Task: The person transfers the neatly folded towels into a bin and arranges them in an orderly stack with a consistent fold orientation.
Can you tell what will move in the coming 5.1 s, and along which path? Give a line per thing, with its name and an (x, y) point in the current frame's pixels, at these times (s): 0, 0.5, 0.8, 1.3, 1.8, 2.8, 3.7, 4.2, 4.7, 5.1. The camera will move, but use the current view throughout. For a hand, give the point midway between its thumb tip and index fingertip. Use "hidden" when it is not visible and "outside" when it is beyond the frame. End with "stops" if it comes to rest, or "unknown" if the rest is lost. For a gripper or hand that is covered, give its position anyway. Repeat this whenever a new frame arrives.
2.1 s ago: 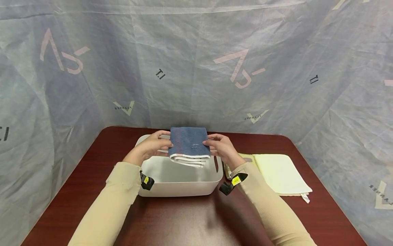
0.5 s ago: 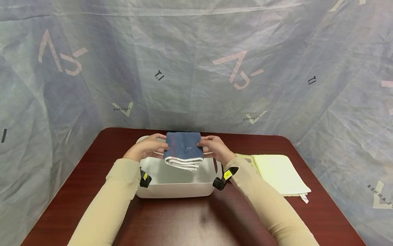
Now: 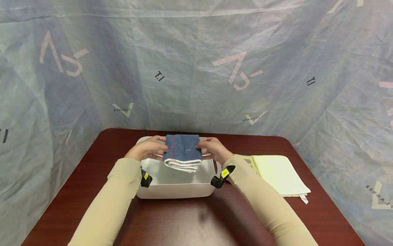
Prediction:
folded blue towel: (183, 151) (183, 152) (182, 153) (181, 156) (180, 158) (178, 163) (177, 165) stops
left hand: (167, 144) (166, 146) (166, 147) (166, 151) (165, 154) (165, 159) (163, 160) (161, 160) (161, 159) (161, 152)
right hand: (197, 145) (197, 147) (196, 147) (194, 151) (193, 153) (191, 158) (190, 160) (189, 163) (190, 162) (192, 157)

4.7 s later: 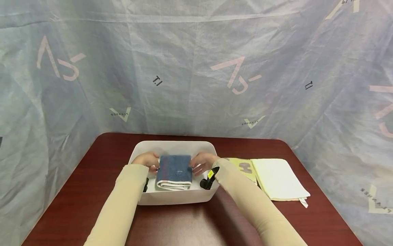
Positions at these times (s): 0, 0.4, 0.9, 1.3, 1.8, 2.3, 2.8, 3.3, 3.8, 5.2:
left hand: (159, 164) (160, 157) (162, 153) (163, 150) (161, 145) (162, 142) (163, 140) (164, 138) (169, 137) (178, 136)
right hand: (189, 167) (191, 162) (192, 155) (192, 154) (194, 150) (194, 148) (195, 145) (196, 143) (199, 142) (210, 139)

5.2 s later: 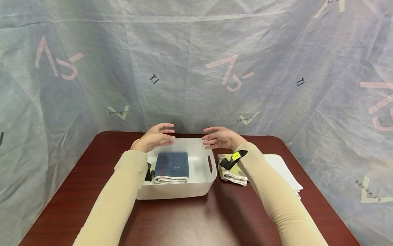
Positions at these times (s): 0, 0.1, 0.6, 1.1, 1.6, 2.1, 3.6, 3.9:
left hand: (174, 132) (175, 131) (180, 131) (185, 131) (189, 130) (194, 131) (212, 131) unknown
right hand: (206, 135) (206, 135) (210, 134) (213, 134) (216, 134) (218, 136) (227, 137) unknown

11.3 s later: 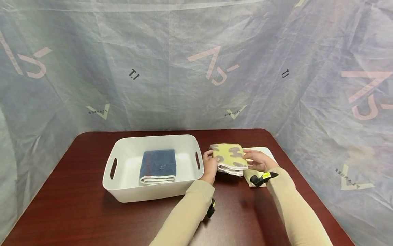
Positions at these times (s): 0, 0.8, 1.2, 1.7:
yellow towel with grey pattern: (229, 159) (233, 152) (234, 149) (236, 147)
left hand: (216, 154) (219, 148) (221, 145) (221, 142)
right hand: (243, 154) (247, 147) (249, 144) (250, 141)

